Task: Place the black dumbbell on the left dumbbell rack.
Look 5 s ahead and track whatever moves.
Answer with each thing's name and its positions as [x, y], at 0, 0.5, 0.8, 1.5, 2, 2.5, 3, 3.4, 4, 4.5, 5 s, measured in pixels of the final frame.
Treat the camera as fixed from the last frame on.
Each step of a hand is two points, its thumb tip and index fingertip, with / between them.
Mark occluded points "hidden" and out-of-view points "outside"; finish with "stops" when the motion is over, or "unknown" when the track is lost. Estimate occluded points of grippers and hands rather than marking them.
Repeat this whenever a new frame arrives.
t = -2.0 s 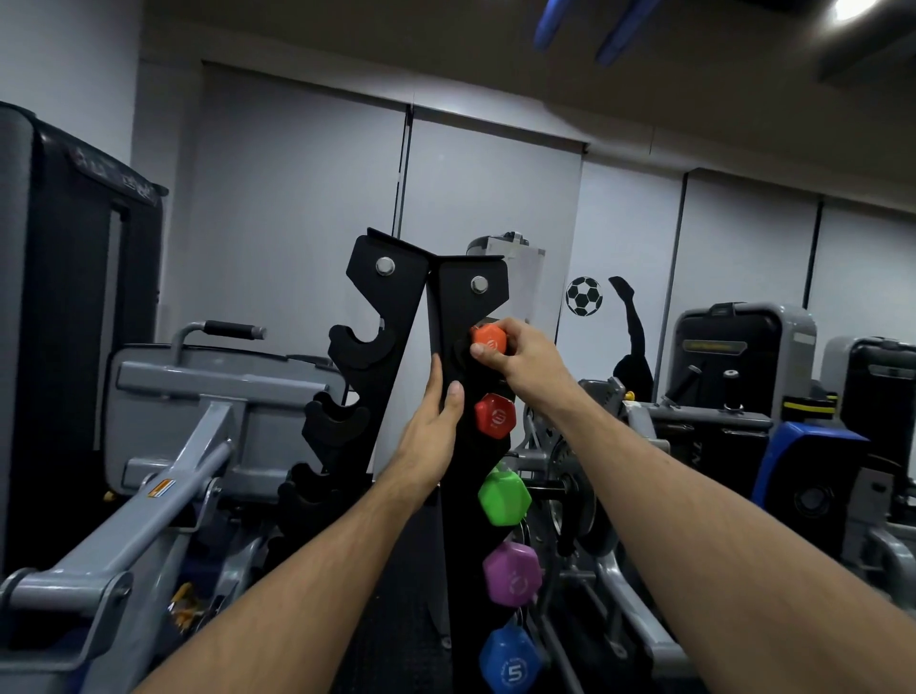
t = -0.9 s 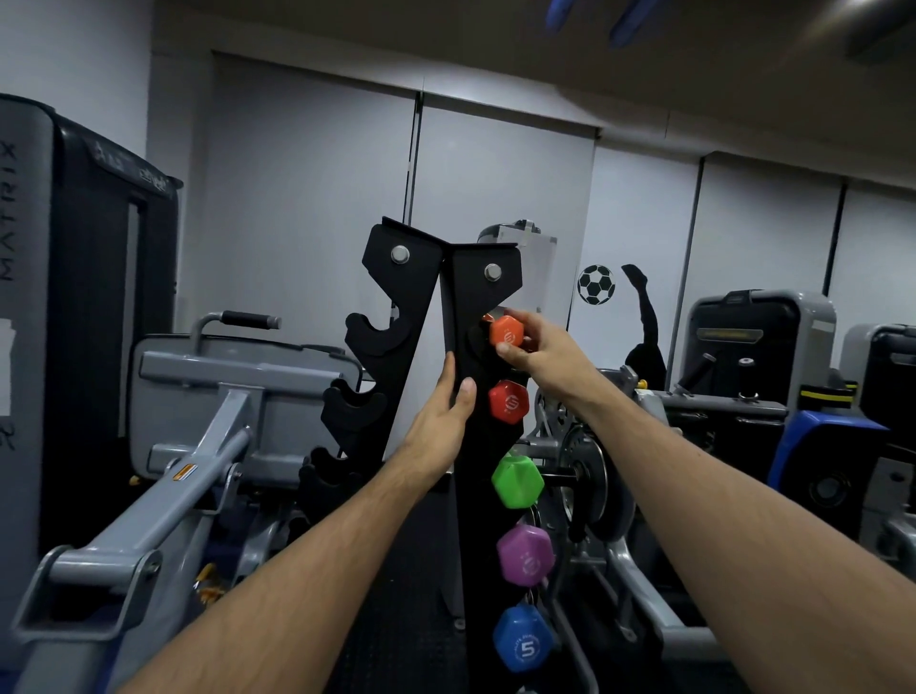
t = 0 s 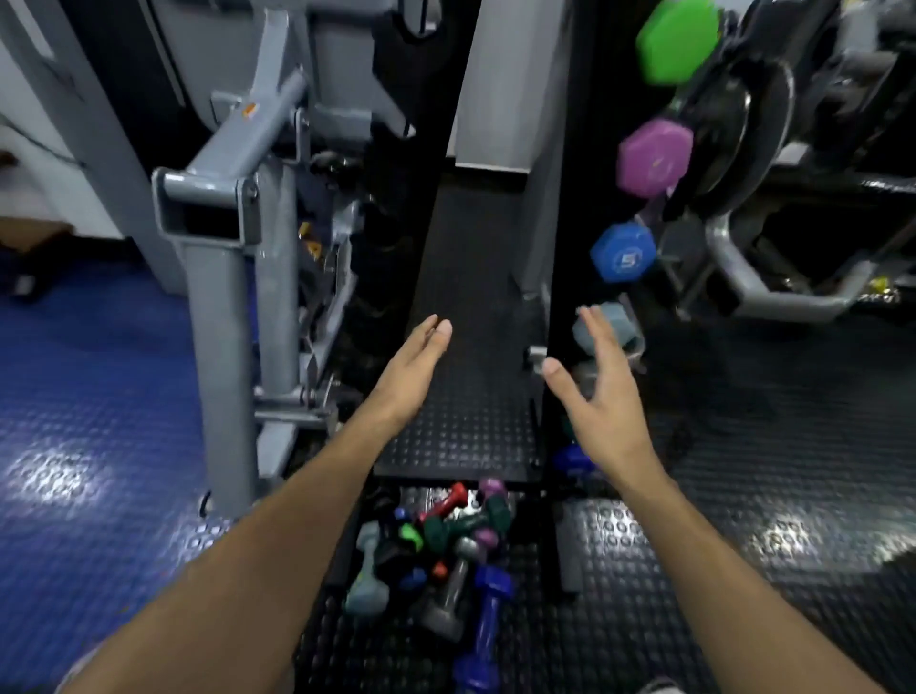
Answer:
black dumbbell: [386, 527] [386, 527] [386, 527] [386, 527] [384, 517] [364, 512] [304, 477] [328, 444] [339, 458] [345, 471] [345, 471]
left hand: [450, 320]/[439, 315] [387, 498]/[391, 510] [373, 500]/[375, 513] [379, 517]/[381, 525] [396, 527]/[382, 517] [373, 503]/[374, 510] [313, 470]/[314, 471] [333, 432]/[332, 435] [337, 424]/[340, 435] [314, 420]/[335, 436] [330, 463]/[334, 475]
right hand: [547, 357]/[583, 312] [468, 543]/[489, 509] [443, 563]/[460, 533] [399, 502]/[412, 492] [368, 488]/[380, 483] [365, 469]/[378, 459] [387, 399]/[378, 409] [386, 400]/[375, 410] [389, 400]/[379, 412] [389, 403]/[384, 415] [419, 434]/[417, 440]

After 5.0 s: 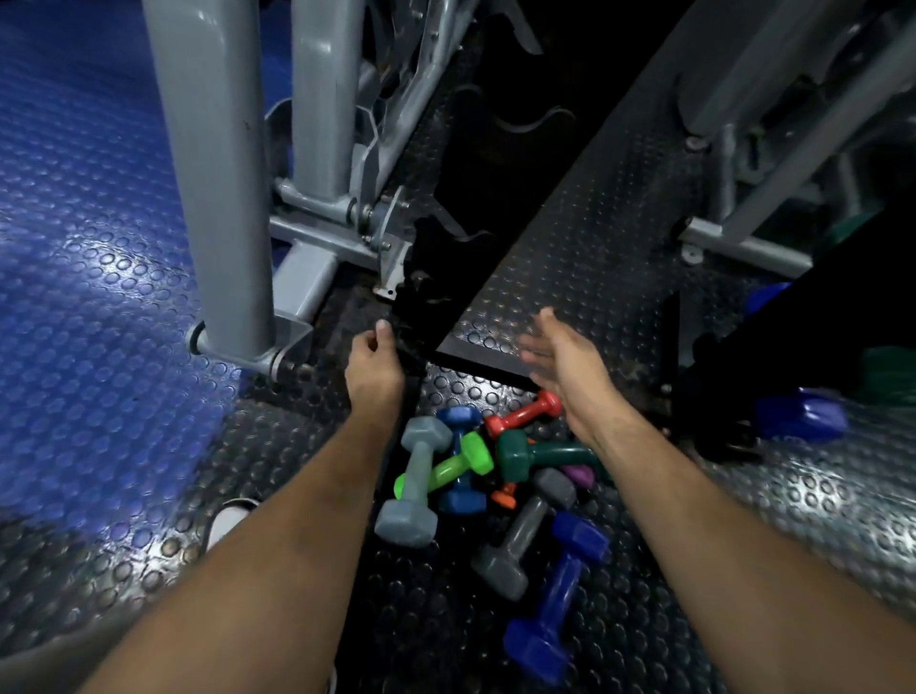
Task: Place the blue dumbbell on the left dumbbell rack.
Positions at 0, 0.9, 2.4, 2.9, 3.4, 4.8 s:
large royal blue dumbbell: [560, 595] [581, 605] [576, 568] [565, 472] [485, 413] [401, 235]
left hand: [380, 323]/[384, 341] [593, 584]/[581, 577] [581, 549]/[577, 546] [577, 515]/[556, 481] [500, 473]/[494, 438] [408, 268]/[402, 265]
right hand: [544, 313]/[529, 321] [641, 554]/[634, 555] [617, 476]/[596, 470] [577, 384]/[580, 380] [524, 282]/[507, 315] [540, 170]/[499, 187]

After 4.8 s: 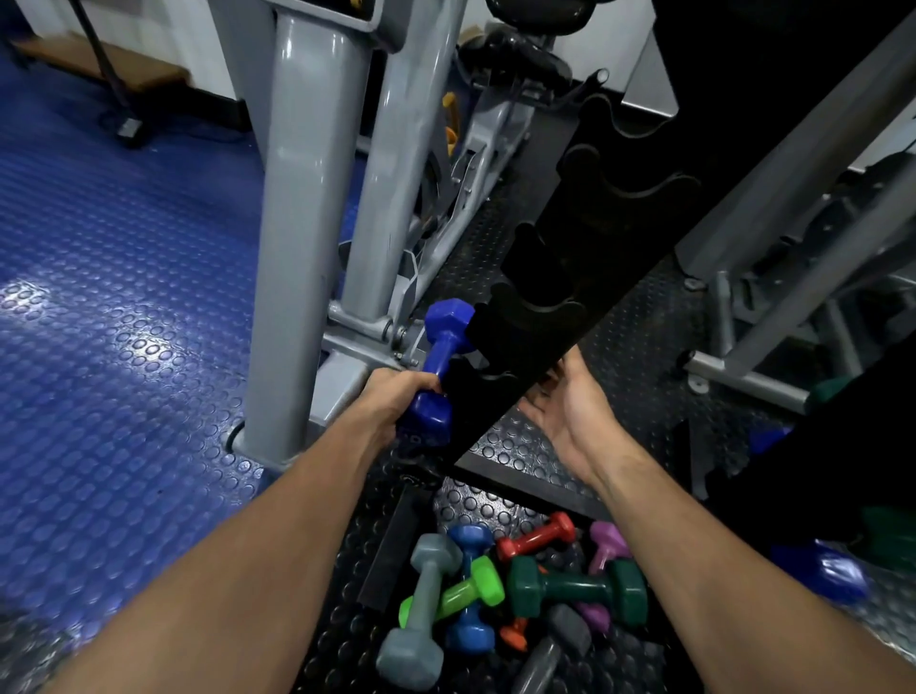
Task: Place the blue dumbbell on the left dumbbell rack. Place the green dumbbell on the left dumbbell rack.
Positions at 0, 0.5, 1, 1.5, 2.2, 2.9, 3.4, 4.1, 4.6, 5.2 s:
large royal blue dumbbell: [437, 368] [452, 401] [450, 425] stops
dark green dumbbell: [577, 590] [577, 590] [577, 590] [577, 590] [577, 590] [577, 590] [575, 587] [571, 573] [498, 528] [399, 342]
gray dumbbell: [544, 662] [544, 662] [544, 662] [544, 662] [544, 674] outside stops
left hand: [440, 395]/[435, 392] [440, 332]/[458, 351] [412, 384]/[431, 398] [501, 567]/[505, 573] outside/[511, 666] outside/[500, 675] [536, 632]/[533, 545] [558, 623]/[540, 570] [519, 545]/[506, 539] [419, 310]/[401, 326]
right hand: [559, 331]/[524, 338] [561, 329]/[526, 336] [568, 346]/[537, 355] [599, 567]/[586, 572] [570, 648]/[577, 610] [573, 678]/[597, 676] [604, 589]/[628, 573] [609, 552]/[627, 543] [509, 497]/[549, 491] [604, 273]/[548, 291]

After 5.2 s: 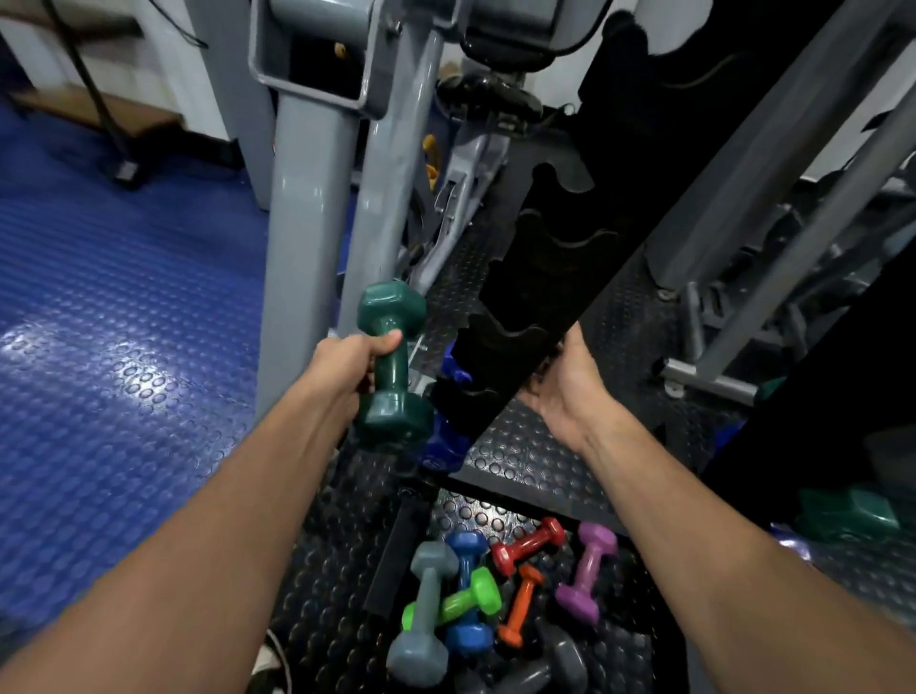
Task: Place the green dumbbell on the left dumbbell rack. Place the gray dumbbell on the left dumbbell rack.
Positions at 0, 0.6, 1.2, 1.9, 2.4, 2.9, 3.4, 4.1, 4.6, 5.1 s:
dark green dumbbell: [392, 366] [450, 346] [467, 394] stops
gray dumbbell: [525, 675] [525, 675] [525, 675] [525, 675] [518, 685] [516, 684] [539, 663] [512, 526] [386, 345] [459, 264]
left hand: [409, 339]/[394, 352] [453, 324]/[449, 328] [457, 274]/[466, 322] [418, 526]/[422, 524] outside outside/[473, 692] outside/[485, 658] [547, 536]/[534, 537] [412, 326]/[397, 346] [484, 243]/[467, 254]
right hand: [563, 301]/[519, 317] [563, 311]/[512, 325] [557, 314]/[515, 326] [580, 563]/[575, 566] [551, 660]/[571, 628] [543, 659]/[559, 651] [573, 632]/[586, 627] [548, 450]/[575, 469] [611, 251]/[565, 269] [611, 261]/[557, 271]

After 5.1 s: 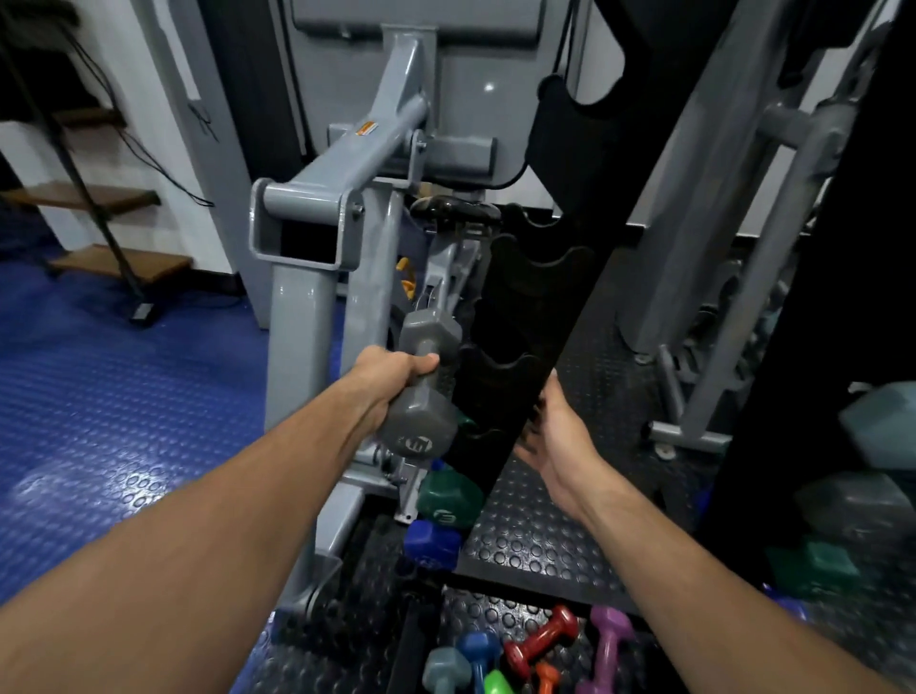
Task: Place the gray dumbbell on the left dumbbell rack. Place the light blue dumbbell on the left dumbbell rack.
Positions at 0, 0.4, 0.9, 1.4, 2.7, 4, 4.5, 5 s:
gray dumbbell: [425, 384] [446, 400] [471, 441] stops
pale gray-blue dumbbell: [447, 673] [447, 673] [447, 673] [447, 673] outside [461, 623] [393, 329] [452, 281]
left hand: [442, 366]/[431, 374] [435, 359]/[441, 371] [436, 343]/[465, 387] [377, 537]/[396, 564] outside [490, 600]/[470, 610] [422, 300]/[397, 313] [471, 259]/[454, 269]
right hand: [544, 369]/[506, 380] [540, 373]/[503, 383] [544, 371]/[513, 384] [534, 521]/[528, 532] [432, 677]/[439, 652] [577, 433]/[570, 458] [594, 273]/[541, 293] [590, 277]/[536, 293]

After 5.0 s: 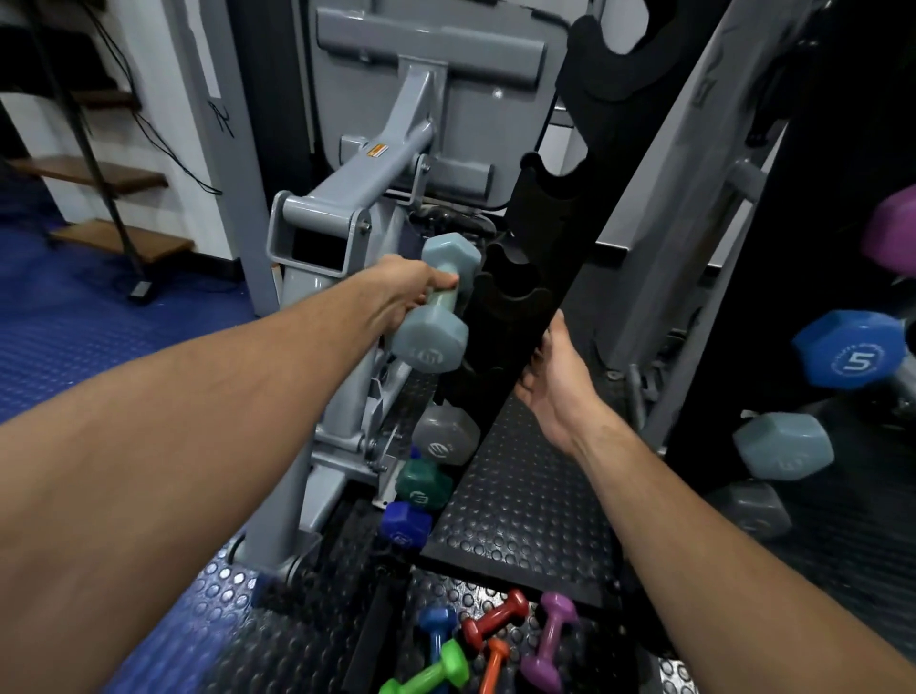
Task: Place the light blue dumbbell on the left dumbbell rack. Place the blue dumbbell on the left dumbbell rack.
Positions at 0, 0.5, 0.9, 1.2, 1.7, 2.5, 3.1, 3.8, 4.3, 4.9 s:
pale gray-blue dumbbell: [441, 303] [456, 329] [473, 370] [473, 370] [473, 370] hidden hidden hidden hidden hidden
lime green dumbbell: [426, 678] [426, 678] [426, 678] [426, 678] [426, 678] [426, 678] [435, 667] outside stops
left hand: [459, 286]/[444, 292] [455, 312]/[454, 308] [455, 259]/[468, 308] [449, 259]/[469, 315] [381, 371]/[411, 399] [418, 646]/[419, 667] [431, 679]/[428, 671] outside [438, 662]/[422, 661] outside/[435, 685]
right hand: [550, 311]/[509, 317] [548, 316]/[510, 321] [545, 321]/[510, 326] [543, 324]/[510, 327] [555, 418]/[535, 425] [504, 631]/[503, 635] [434, 668]/[447, 640] outside outside [425, 636]/[424, 607]

